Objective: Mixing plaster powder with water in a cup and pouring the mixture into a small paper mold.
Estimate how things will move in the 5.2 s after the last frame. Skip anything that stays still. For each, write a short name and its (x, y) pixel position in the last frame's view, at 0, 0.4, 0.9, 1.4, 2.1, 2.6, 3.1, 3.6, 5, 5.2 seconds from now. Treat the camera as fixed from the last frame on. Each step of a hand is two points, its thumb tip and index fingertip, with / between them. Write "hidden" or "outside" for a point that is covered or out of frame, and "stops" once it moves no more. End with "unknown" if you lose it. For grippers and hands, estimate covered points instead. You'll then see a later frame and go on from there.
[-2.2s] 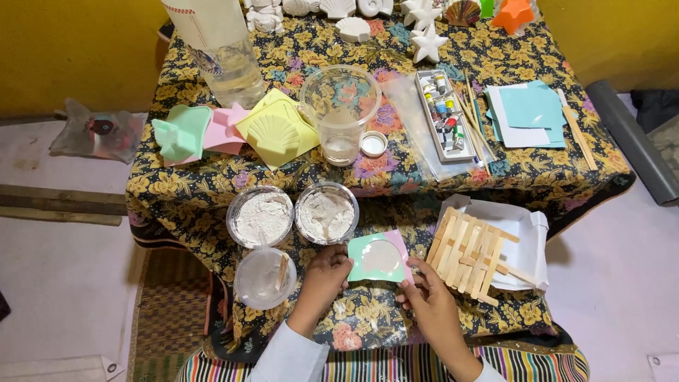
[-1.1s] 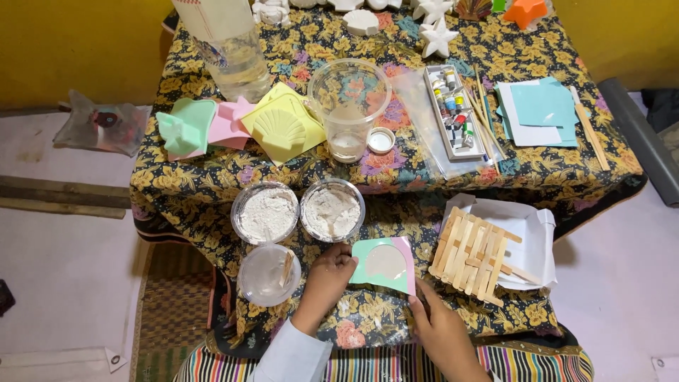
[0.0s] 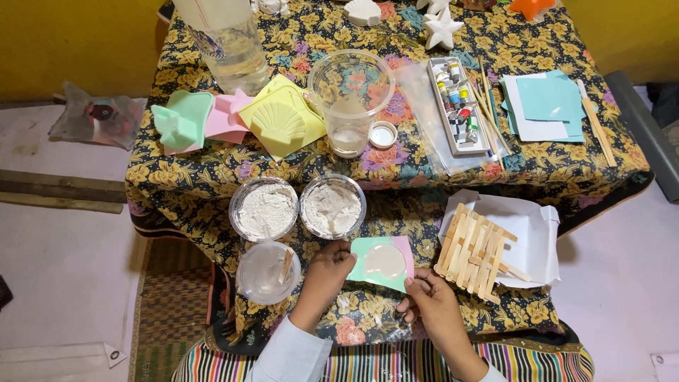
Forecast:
woven popsicle stick fan: (472, 251) (472, 251) (472, 251) (472, 251) (472, 251) (476, 245) (500, 243) (402, 330) (416, 372) (419, 338)
right hand: (407, 282)/(402, 277) (407, 282)/(403, 276) (409, 280)/(405, 273) (409, 277)/(406, 267) (525, 278)/(519, 262) (522, 270)/(520, 266) (580, 255)/(583, 249) (454, 333)/(452, 332) (470, 363)/(465, 361) (465, 343)/(466, 342)

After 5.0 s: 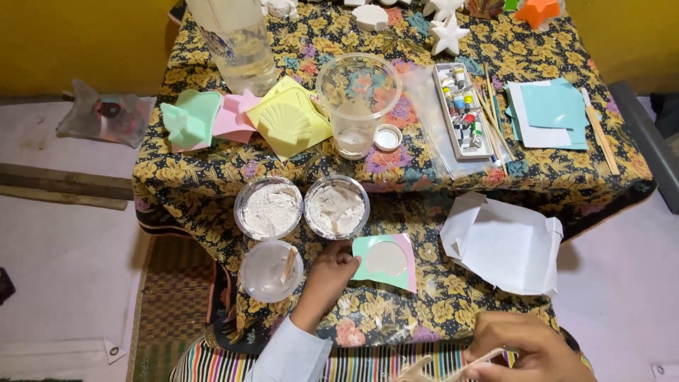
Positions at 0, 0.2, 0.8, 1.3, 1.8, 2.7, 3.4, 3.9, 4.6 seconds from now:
woven popsicle stick fan: (416, 372) (419, 339) (432, 263) (441, 256) (408, 310) (427, 295) (413, 362) (435, 282) (485, 251)
left hand: (357, 258)/(354, 248) (355, 258)/(354, 248) (354, 257)/(352, 247) (354, 257)/(354, 248) (355, 258)/(354, 249) (355, 258)/(355, 248) (355, 258)/(354, 267) (357, 257)/(354, 247) (360, 261)/(354, 256)
right hand: (470, 364)/(466, 362) (465, 345)/(466, 344) (479, 295)/(483, 301) (479, 320)/(484, 308) (468, 336)/(480, 329) (472, 340)/(490, 340) (469, 370)/(467, 366) (510, 268)/(509, 275) (550, 238)/(551, 233)

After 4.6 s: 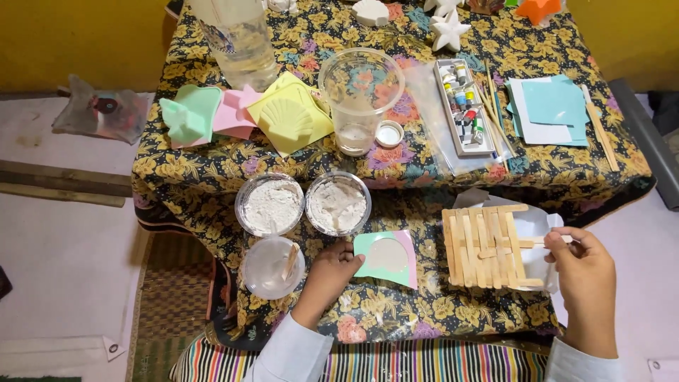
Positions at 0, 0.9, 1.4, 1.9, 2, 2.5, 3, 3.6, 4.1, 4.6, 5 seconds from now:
white paper sheet: (534, 122) (534, 122) (534, 122) (534, 122) (534, 122) (534, 122) (534, 122) (534, 122) (534, 122) (547, 99) (573, 84)
right hand: (550, 235)/(552, 230) (414, 275)/(423, 251) (417, 263)/(411, 250) (416, 263)/(413, 247) (415, 263)/(411, 248) (415, 262)/(416, 244) (415, 260)/(409, 242) (415, 269)/(415, 246) (545, 131)/(558, 115) (590, 110)/(584, 111) (641, 104)/(628, 104)

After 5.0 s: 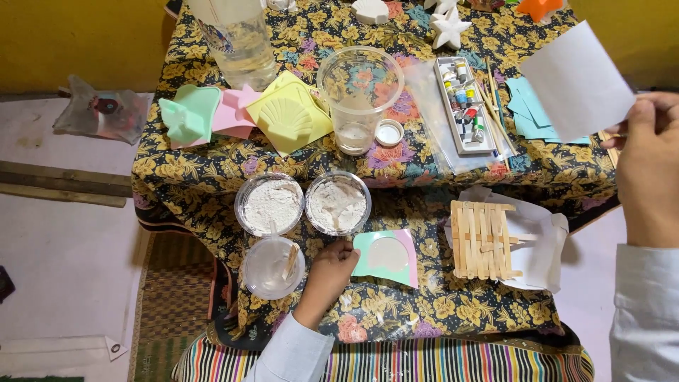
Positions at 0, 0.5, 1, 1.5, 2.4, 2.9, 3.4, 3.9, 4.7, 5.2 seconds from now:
green and pink mold filled with plaster: (385, 256) (361, 241) (396, 233) (404, 281) (395, 232) (384, 257) stops
woven popsicle stick fan: (483, 241) (483, 241) (483, 241) (483, 241) (483, 241) (483, 241) (483, 241) (483, 241) (490, 244) (433, 331)
white paper sheet: (577, 82) (400, 261) (387, 256) (386, 255) (386, 257) (393, 303) (383, 317) stops
left hand: (356, 251)/(355, 257) (350, 250)/(347, 239) (352, 245)/(354, 252) (358, 253)/(350, 255) (353, 252)/(349, 257) (351, 249)/(351, 249) (359, 256)/(352, 241) stops
right hand: (646, 102)/(633, 102) (444, 247)/(432, 240) (430, 253)/(412, 239) (414, 253)/(412, 223) (416, 260)/(418, 235) (445, 309)/(433, 296) (424, 327)/(412, 309) (533, 253)/(520, 227) (557, 254)/(565, 248) (502, 364)/(495, 323)

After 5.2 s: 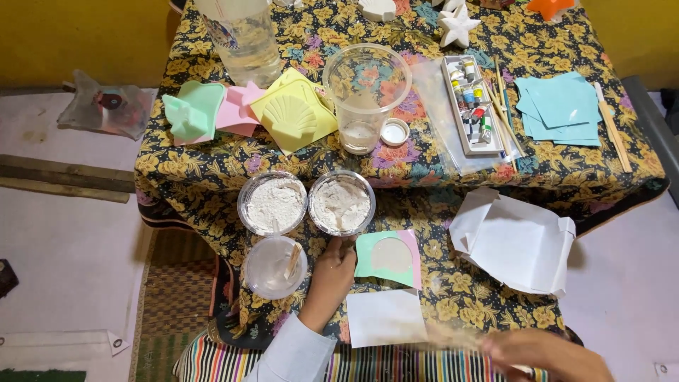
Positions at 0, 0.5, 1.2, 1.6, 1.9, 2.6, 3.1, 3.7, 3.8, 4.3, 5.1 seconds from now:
woven popsicle stick fan: (435, 334) (430, 369) (417, 368) (446, 251) (414, 323) (412, 348) (412, 374) (441, 233) (407, 373) (402, 371) (450, 230)
left hand: (350, 249)/(355, 238) (339, 263)/(344, 256) (339, 265)/(347, 260) (340, 264)/(347, 261) (340, 269)/(348, 262) (360, 259)/(356, 244) (360, 258)/(356, 243) (361, 259)/(358, 242) (361, 258)/(358, 243) (360, 257)/(359, 243) (356, 254)/(358, 250)
right hand: (504, 369)/(498, 328) (507, 370)/(505, 367) (484, 378)/(469, 355) (489, 341)/(482, 335) (484, 350)/(465, 327) (483, 334)/(475, 323) (477, 347)/(470, 342) (477, 317)/(476, 324) (471, 349)/(460, 344) (472, 355)/(484, 367) (476, 323)/(473, 316)

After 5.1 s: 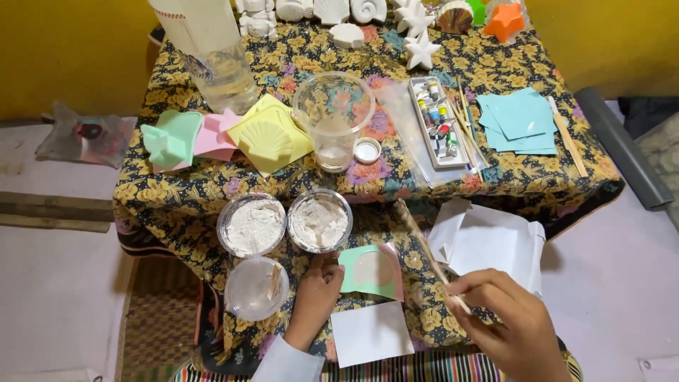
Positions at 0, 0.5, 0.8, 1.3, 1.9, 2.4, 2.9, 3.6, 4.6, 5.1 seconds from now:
woven popsicle stick fan: (420, 240) (426, 246) (383, 371) (381, 374) (422, 235) (413, 275) (414, 253) (413, 336) (412, 355) (414, 314)
right hand: (449, 328)/(446, 321) (458, 320)/(460, 326) (440, 351)/(437, 343) (449, 353)/(444, 350) (479, 300)/(477, 297) (473, 313)/(470, 316) (473, 311)/(473, 309) (465, 329)/(472, 334) (464, 348)/(482, 352) (470, 333)/(484, 334)

